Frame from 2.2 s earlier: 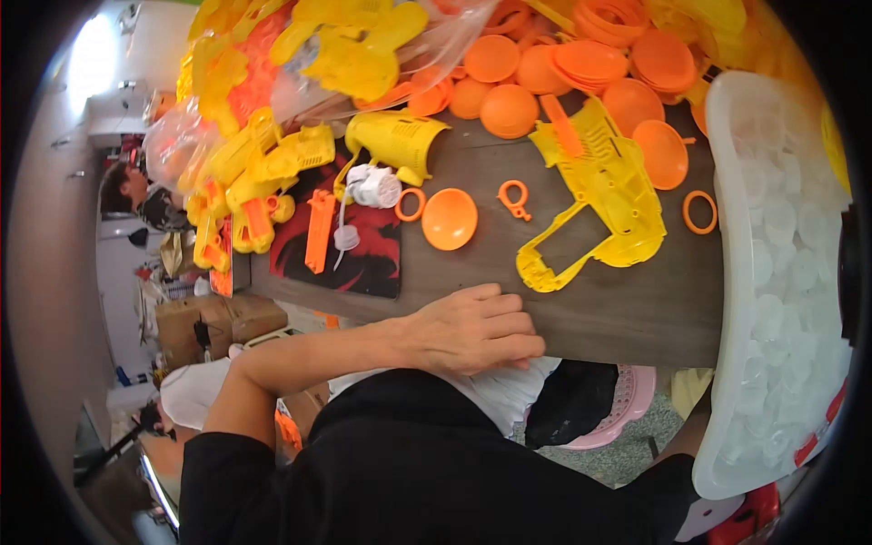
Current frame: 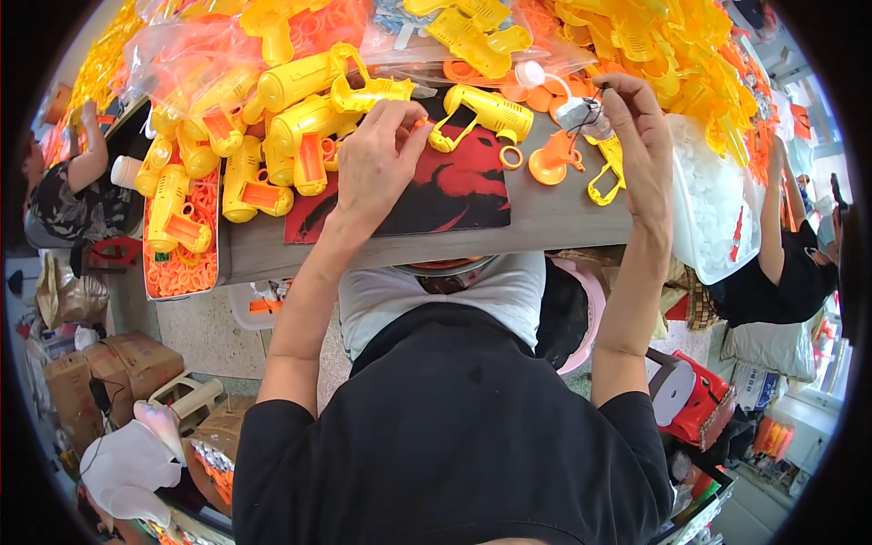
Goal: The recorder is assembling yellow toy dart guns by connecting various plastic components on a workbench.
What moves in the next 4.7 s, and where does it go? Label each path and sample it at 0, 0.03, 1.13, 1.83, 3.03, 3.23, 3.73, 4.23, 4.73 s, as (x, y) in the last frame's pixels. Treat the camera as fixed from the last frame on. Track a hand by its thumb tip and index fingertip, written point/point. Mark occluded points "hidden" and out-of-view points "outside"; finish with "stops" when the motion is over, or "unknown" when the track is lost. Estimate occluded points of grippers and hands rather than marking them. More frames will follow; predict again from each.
white motor and pump assembly with wires: (579, 114) (589, 116) (600, 156) (557, 202) (623, 236) (593, 236) (532, 171) (482, 190) (484, 192)
long orange rectangular plastic piece: (420, 124) (426, 120) hidden (551, 237) hidden hidden hidden (546, 163) (546, 163)
yellow toy gun shell half with grip: (461, 10) (461, 10) (461, 10) (461, 10) (462, 7) (448, 41) (401, 179) (420, 164) (422, 162)
left hand: (425, 130)/(416, 120) (432, 123)/(423, 113) (619, 152)/(613, 141) (568, 205)/(566, 175) outside outside (391, 191)/(369, 164) (412, 176)/(396, 150) (413, 173)/(396, 149)
right hand: (603, 96)/(592, 83) (615, 97)/(604, 84) (626, 132)/(618, 121) (572, 183)/(574, 177) (670, 211)/(662, 204) (586, 194)/(579, 193) (505, 150)/(503, 152) (445, 179)/(449, 176) (445, 178)/(449, 174)

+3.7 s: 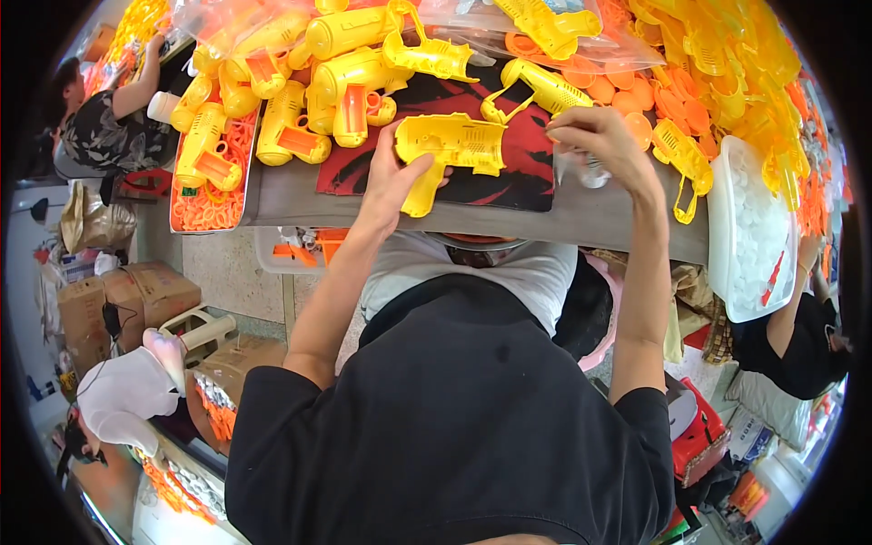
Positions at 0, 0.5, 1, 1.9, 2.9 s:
white motor and pump assembly with wires: (583, 161) (528, 170) (529, 172) (520, 154) (520, 154)
long orange rectangular plastic piece: hidden (599, 156) (599, 156) (572, 148) (463, 171)
yellow toy gun shell half with grip: (447, 144) (464, 132) (464, 132) (458, 128) (490, 128)
left hand: (434, 155)/(415, 124) (458, 143)/(446, 114) (460, 140)/(445, 113) (462, 150)/(456, 138) (457, 141)/(441, 113)
right hand: (558, 134)/(557, 136) (492, 152)/(497, 150) (491, 151)/(497, 147) (577, 151)/(583, 123) (480, 210)/(478, 162)

